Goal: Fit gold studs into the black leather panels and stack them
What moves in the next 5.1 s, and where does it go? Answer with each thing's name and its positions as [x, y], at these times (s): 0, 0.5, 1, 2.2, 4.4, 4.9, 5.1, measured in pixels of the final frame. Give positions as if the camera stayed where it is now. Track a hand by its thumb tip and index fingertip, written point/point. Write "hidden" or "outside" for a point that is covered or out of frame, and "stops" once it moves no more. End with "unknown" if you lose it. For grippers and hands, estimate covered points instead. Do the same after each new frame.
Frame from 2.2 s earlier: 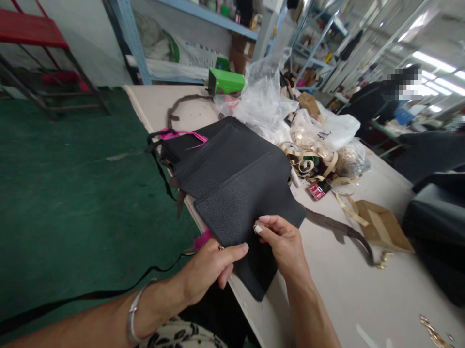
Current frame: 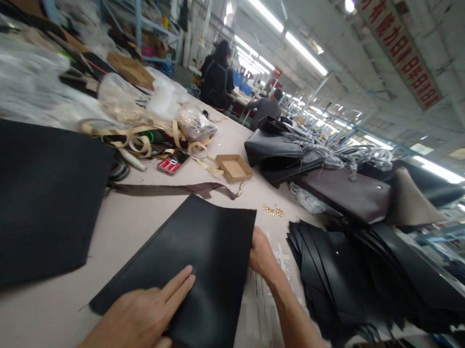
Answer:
black leather panel: [193, 271] hidden hidden [158, 287] [191, 274] [306, 244] [308, 256]
gold stud cap: hidden hidden [268, 206] [199, 266] [200, 282] [292, 231] [296, 242]
right hand: [242, 239]/[239, 233] [272, 204]/[274, 204] [272, 202]/[272, 201] [215, 258]/[217, 263] [217, 231]/[226, 212] [361, 238]/[341, 240] unknown

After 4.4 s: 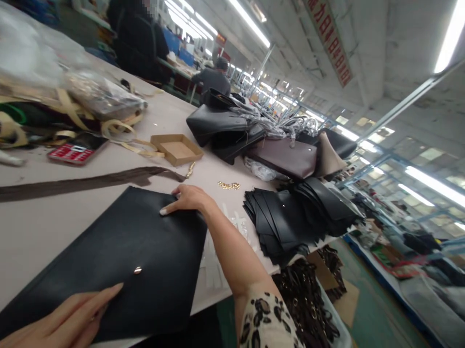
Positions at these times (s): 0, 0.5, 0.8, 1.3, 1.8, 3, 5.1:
black leather panel: [120, 266] [251, 203] [260, 209] [278, 220] stops
handful of gold studs: hidden hidden [91, 308] [71, 331] hidden hidden hidden
gold stud cap: [137, 270] [238, 195] [250, 200] [274, 209] stops
right hand: [158, 218]/[171, 198] [283, 187]/[274, 194] unknown

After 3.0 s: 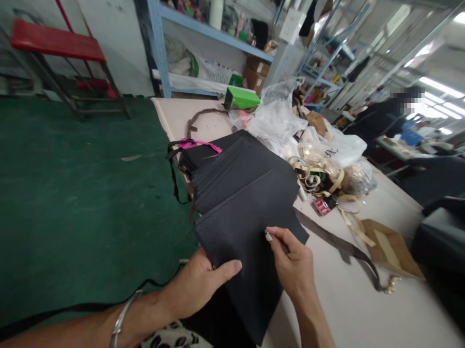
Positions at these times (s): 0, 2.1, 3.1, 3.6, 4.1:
black leather panel: [251, 242] hidden hidden hidden [300, 312]

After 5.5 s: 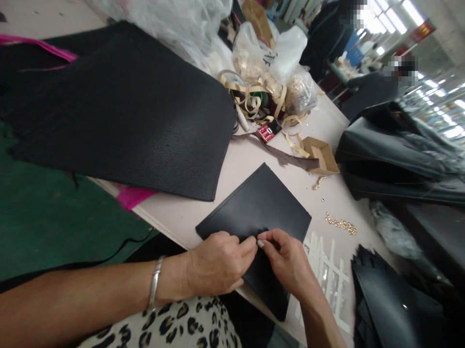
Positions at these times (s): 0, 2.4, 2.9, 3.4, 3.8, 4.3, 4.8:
black leather panel: [258, 227] outside outside outside [453, 345] hidden hidden
handful of gold studs: hidden hidden hidden [240, 259] [244, 247] [225, 243] [221, 239]
gold stud cap: [259, 241] hidden [434, 311] [429, 307] outside hidden hidden
right hand: [263, 240]/[257, 242] [384, 318]/[401, 298] [363, 293]/[357, 270] [387, 288]/[387, 279] [282, 260]/[279, 247] [239, 249]/[229, 239] [238, 249]/[221, 239]

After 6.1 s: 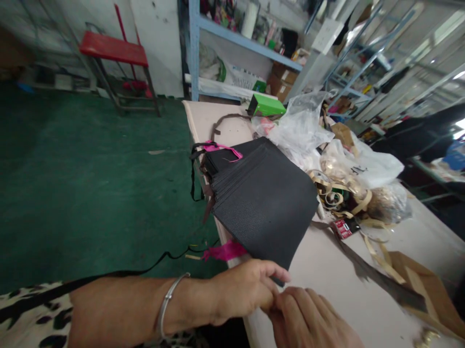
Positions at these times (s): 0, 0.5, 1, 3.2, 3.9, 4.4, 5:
black leather panel: [269, 203] [269, 203] [274, 223] [326, 331] [325, 329] [329, 333] [333, 338]
left hand: [271, 314]/[292, 288] [252, 269]/[248, 265] [265, 255]/[265, 262] outside/[322, 345] outside unknown

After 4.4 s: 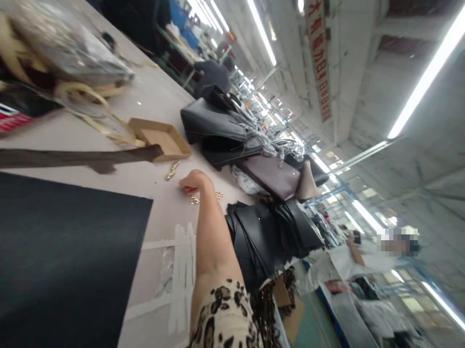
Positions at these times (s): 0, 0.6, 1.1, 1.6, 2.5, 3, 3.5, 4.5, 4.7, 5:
black leather panel: outside outside outside outside outside [101, 311] [231, 291] hidden hidden hidden
gold stud cap: hidden [132, 219] outside [18, 328] [20, 327] [120, 309] [235, 288] hidden hidden hidden

